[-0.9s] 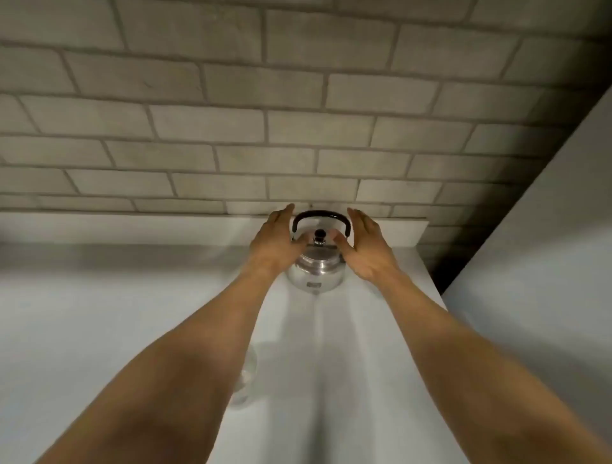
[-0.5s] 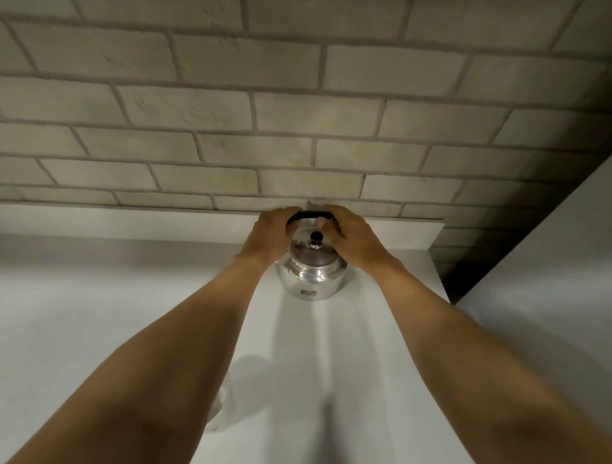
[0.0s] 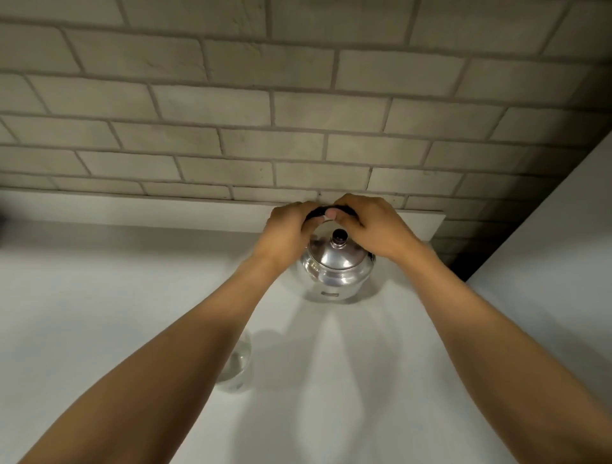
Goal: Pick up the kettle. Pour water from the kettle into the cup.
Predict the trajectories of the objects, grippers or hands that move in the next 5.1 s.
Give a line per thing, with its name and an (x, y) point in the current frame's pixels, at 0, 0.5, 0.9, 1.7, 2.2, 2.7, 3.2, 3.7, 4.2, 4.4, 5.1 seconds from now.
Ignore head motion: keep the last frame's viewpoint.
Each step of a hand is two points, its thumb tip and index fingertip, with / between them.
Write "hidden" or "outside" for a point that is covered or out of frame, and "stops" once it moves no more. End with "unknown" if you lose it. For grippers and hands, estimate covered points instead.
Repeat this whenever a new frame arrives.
silver kettle with black handle: (336, 262) (342, 324) (341, 359) (324, 368) (330, 365) (332, 362) (338, 360) (338, 353) stops
left hand: (319, 217)/(324, 211) (337, 346)/(293, 285) (349, 387)/(284, 316) (334, 387)/(289, 332) (326, 378)/(296, 343) (333, 375)/(297, 332) (337, 376)/(302, 336) (335, 371)/(305, 327) (333, 366)/(308, 322) stops
right hand: (331, 208)/(332, 214) (335, 256)/(338, 259) (323, 299)/(329, 300) (244, 316)/(261, 303) (221, 322)/(240, 308) (215, 314)/(237, 303) (210, 314)/(239, 294) (208, 310)/(239, 290) (209, 306)/(238, 288) (208, 308)/(237, 289) (201, 314)/(226, 290)

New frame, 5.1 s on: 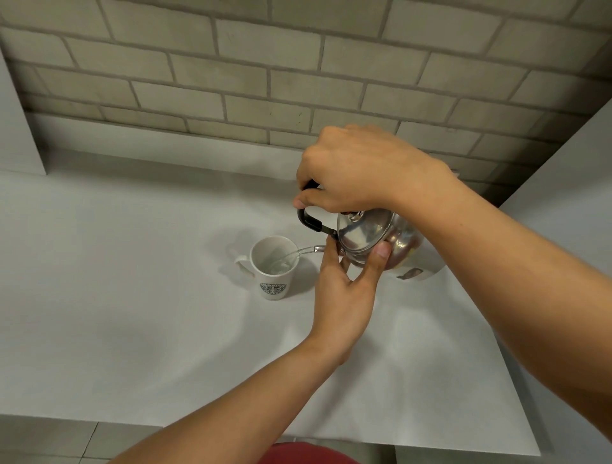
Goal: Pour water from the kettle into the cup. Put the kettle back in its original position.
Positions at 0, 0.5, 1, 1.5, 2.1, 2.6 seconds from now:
silver kettle with black handle: (388, 235) (389, 237) (379, 241) (374, 261) (401, 238) (382, 215)
left hand: (387, 243)/(360, 225) (386, 245)/(357, 226) (378, 250)/(350, 226) (349, 255)/(327, 230) (377, 194)/(379, 185) (356, 171)/(364, 154)
right hand: (288, 195)/(301, 185) (287, 195)/(302, 187) (287, 193)/(300, 189) (351, 199)/(349, 197) (425, 194)/(421, 173) (421, 181)/(414, 157)

